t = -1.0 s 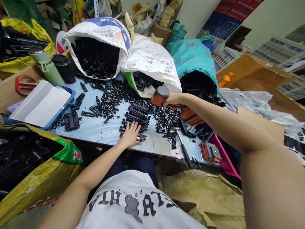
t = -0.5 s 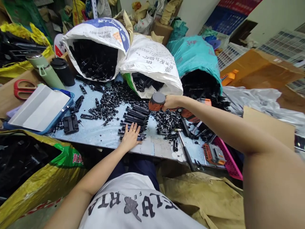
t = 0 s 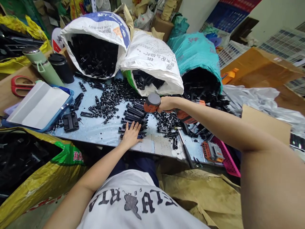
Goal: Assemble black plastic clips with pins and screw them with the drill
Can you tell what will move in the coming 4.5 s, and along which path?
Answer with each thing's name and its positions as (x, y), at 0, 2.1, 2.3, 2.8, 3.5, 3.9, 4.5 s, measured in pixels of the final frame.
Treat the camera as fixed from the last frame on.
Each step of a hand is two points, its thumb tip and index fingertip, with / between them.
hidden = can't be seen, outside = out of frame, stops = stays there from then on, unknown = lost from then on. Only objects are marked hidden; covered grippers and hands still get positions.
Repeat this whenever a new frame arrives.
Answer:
orange and grey cordless drill: (168, 107) hidden (218, 142) (218, 142) (218, 142) hidden hidden
bunch of black plastic clips: (134, 119) (134, 119) (134, 119) (135, 123) (114, 133) outside outside
left hand: (143, 140)/(142, 125) (126, 135)/(123, 135) (125, 134)/(123, 134) (133, 141)/(134, 143) (98, 131)/(102, 127) unknown

